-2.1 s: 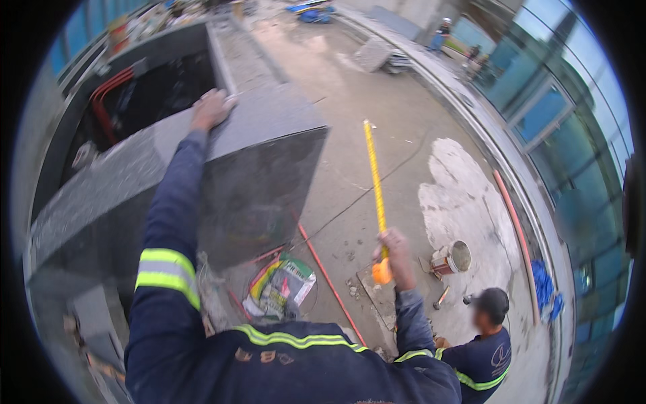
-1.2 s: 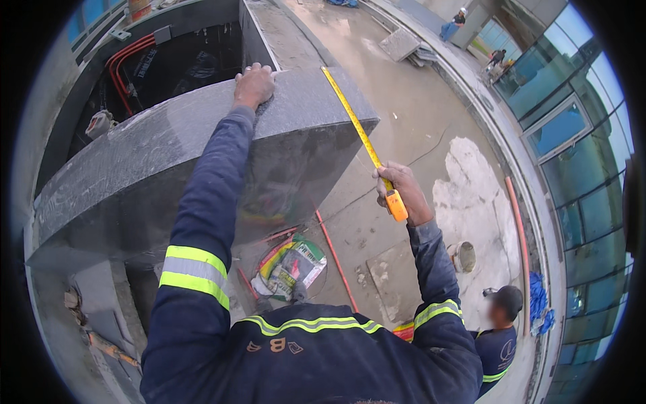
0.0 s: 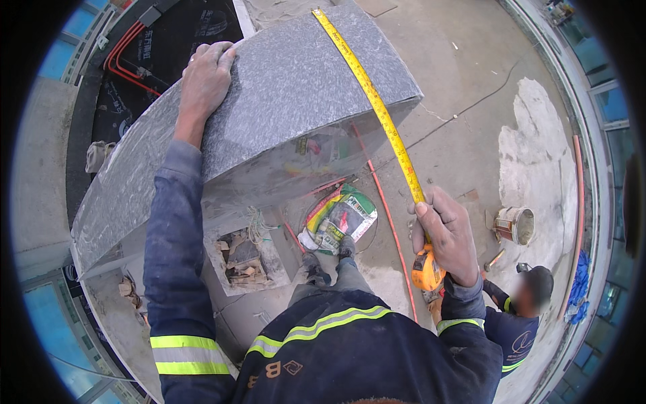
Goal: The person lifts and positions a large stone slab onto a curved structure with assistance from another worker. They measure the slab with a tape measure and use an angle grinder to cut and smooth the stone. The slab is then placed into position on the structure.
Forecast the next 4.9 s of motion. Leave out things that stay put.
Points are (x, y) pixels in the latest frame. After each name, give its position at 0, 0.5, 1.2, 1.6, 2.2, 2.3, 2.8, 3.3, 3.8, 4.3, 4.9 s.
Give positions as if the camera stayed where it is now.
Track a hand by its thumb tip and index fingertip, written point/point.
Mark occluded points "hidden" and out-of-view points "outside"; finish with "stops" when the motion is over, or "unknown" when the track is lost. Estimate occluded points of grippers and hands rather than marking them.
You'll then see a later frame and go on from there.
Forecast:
orange tape measure: (427, 270) (428, 268) (430, 262) (425, 278) (400, 310) (377, 319) (252, 358) (228, 356) (241, 335) (190, 362) (183, 355)
left hand: (230, 50)/(228, 44) (233, 52)/(229, 46) (248, 45)/(236, 34) (295, 114)/(274, 83) (150, 212)/(149, 202) (153, 249)/(153, 241) (219, 333)/(233, 327) (212, 347)/(221, 333) (240, 328)/(242, 322) (191, 347)/(190, 349) (183, 345)/(181, 351)
right hand: (421, 204)/(417, 218) (421, 204)/(415, 215) (447, 209)/(434, 210) (436, 239)/(426, 238) (402, 286)/(394, 281) (371, 296)/(364, 291) (237, 344)/(239, 338) (230, 344)/(229, 341) (246, 333)/(243, 328) (272, 316)/(273, 314) (196, 326)/(196, 318)

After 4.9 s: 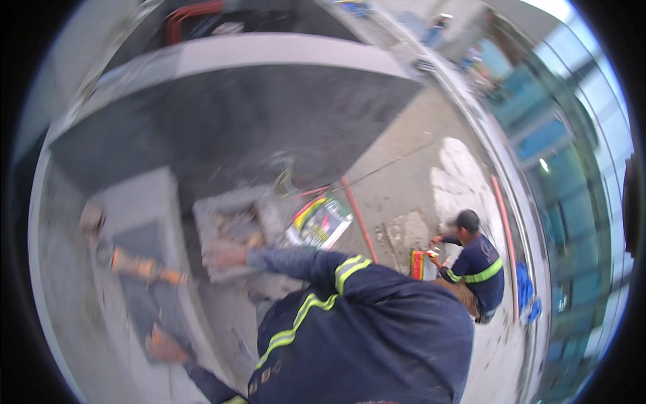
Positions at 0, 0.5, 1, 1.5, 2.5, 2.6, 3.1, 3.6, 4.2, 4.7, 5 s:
long gray granite slab: (232, 50) (232, 50) (232, 50) (232, 50) (232, 50) (232, 50) (232, 50) (232, 50) (232, 50) (246, 100) (252, 108)
left hand: (154, 325)/(148, 337) (198, 374)/(198, 378) (235, 311)/(242, 324) (301, 264)/(306, 274) (266, 220)/(267, 228) (229, 218)/(233, 221) (140, 230)/(143, 229) (100, 197)/(114, 213) (70, 129)/(72, 148) (99, 95)/(87, 110) (107, 92)/(95, 108)
right hand: (207, 266)/(206, 258) (182, 289)/(177, 270) (290, 250)/(293, 241) (359, 265)/(359, 268) (386, 205)/(383, 205) (397, 180)/(393, 183) (411, 122)/(408, 122) (420, 104)/(420, 103) (413, 79)/(421, 79) (407, 72)/(414, 77) (405, 68)/(414, 75)

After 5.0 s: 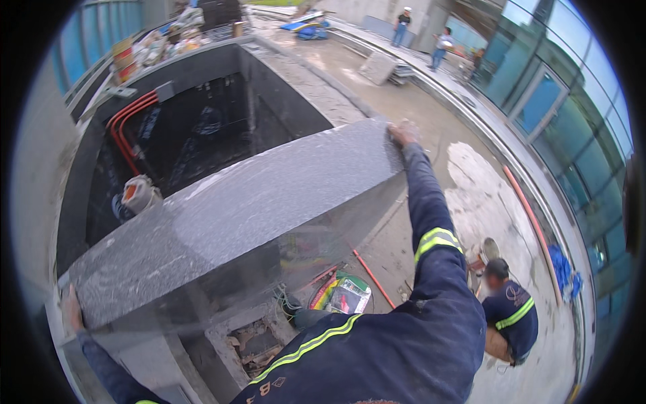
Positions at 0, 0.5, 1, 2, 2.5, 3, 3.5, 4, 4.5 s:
long gray granite slab: (227, 214) (238, 206) (247, 207) (251, 217) (205, 240) (186, 254) (183, 254) (178, 257) (187, 254)
left hand: (72, 285)/(71, 294) (69, 284)/(69, 287) (68, 295)/(68, 294) (65, 301)/(65, 299) (70, 305)/(68, 312) (73, 298)/(72, 315) (72, 290)/(71, 307) stops
right hand: (389, 124)/(402, 127) (391, 123)/(403, 126) (349, 121)/(363, 129) (362, 129)/(370, 133) (373, 136)/(374, 136) (376, 133)/(380, 135) (373, 130)/(379, 132) (372, 128)/(378, 130) (361, 130)/(366, 133)

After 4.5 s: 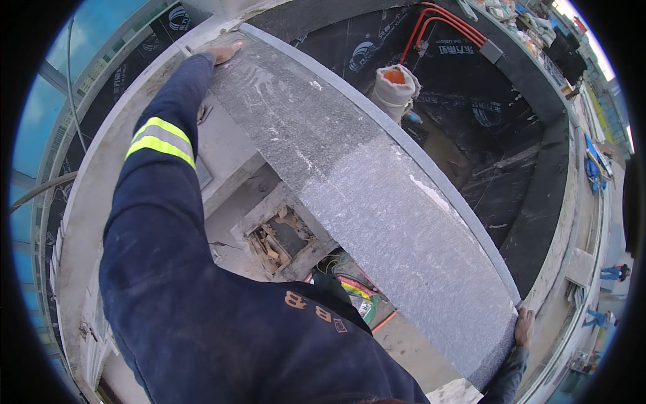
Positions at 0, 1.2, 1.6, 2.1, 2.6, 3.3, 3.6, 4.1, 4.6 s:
long gray granite slab: (358, 182) (345, 281) stops
left hand: (245, 43)/(228, 44) (296, 227)/(308, 189) (267, 315)/(273, 304) (250, 296)/(248, 288) (251, 315)/(248, 311) (236, 331)/(233, 330) (224, 312)/(226, 314) (159, 232)/(162, 237) (160, 211)/(156, 205)
right hand: (523, 309)/(520, 312) (474, 354)/(493, 348) (353, 340)/(363, 341) (290, 355)/(299, 355) (308, 365)/(309, 367) (337, 357)/(336, 356) (320, 341)/(320, 340) (291, 323)/(291, 323) (286, 304)/(290, 305)

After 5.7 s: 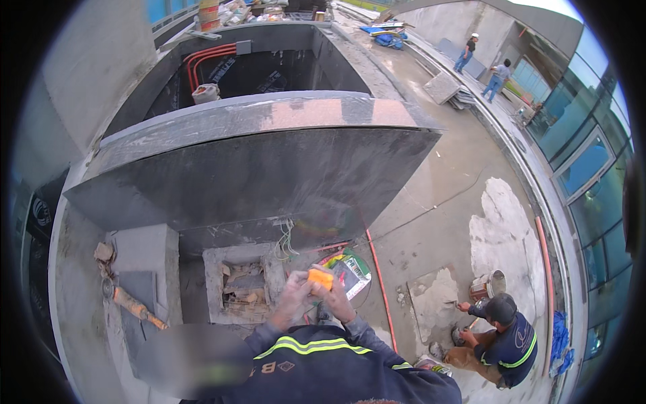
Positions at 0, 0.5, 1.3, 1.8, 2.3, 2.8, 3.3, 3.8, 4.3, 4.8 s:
orange tape measure: (320, 278) (321, 289) (320, 276) (317, 289) (460, 252) (447, 152) (408, 168) (383, 184) (383, 189) (379, 191)
left hand: (306, 279)/(308, 273) (315, 277)/(315, 279) (304, 260)/(305, 262) (299, 267)/(297, 269) (272, 79)/(264, 91) (283, 111)/(272, 107) (283, 113)/(272, 109) (317, 98)/(314, 93) (318, 108)/(316, 99) (315, 108)/(313, 99)
right hand: (314, 286)/(315, 269) (317, 293)/(319, 273) (312, 281)/(317, 266) (311, 292)/(312, 277) (454, 240)/(449, 246) (438, 146)/(436, 148) (397, 158)/(404, 173) (375, 185)/(380, 172) (369, 211)/(382, 181) (367, 213)/(375, 180)

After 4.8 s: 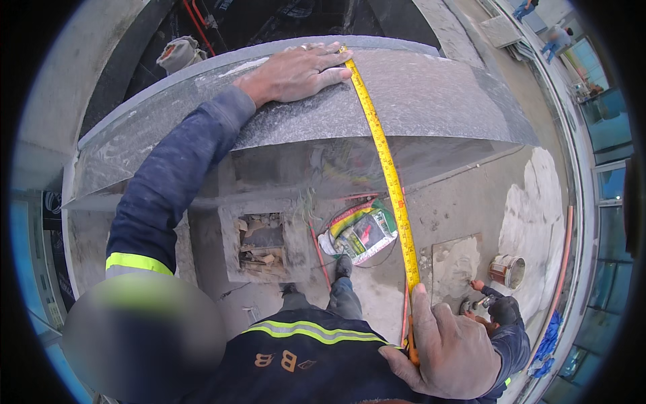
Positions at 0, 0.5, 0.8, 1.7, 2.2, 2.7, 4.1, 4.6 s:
orange tape measure: (414, 341) (422, 342) (389, 351) (263, 330) (163, 299) (123, 304) (77, 288) (77, 290)
left hand: (345, 78)/(344, 54) (340, 73)/(340, 55) (317, 60)/(305, 55) (197, 263)/(247, 261) (144, 272)/(155, 283) (113, 273)/(125, 273) (77, 259)/(80, 267) (77, 260)/(80, 269)
right hand: (390, 346)/(421, 286) (402, 351)/(426, 283) (362, 368)/(396, 292) (230, 331)/(228, 315) (169, 344)/(170, 315) (197, 83)/(223, 61) (111, 110)/(102, 117) (111, 121)/(104, 125)

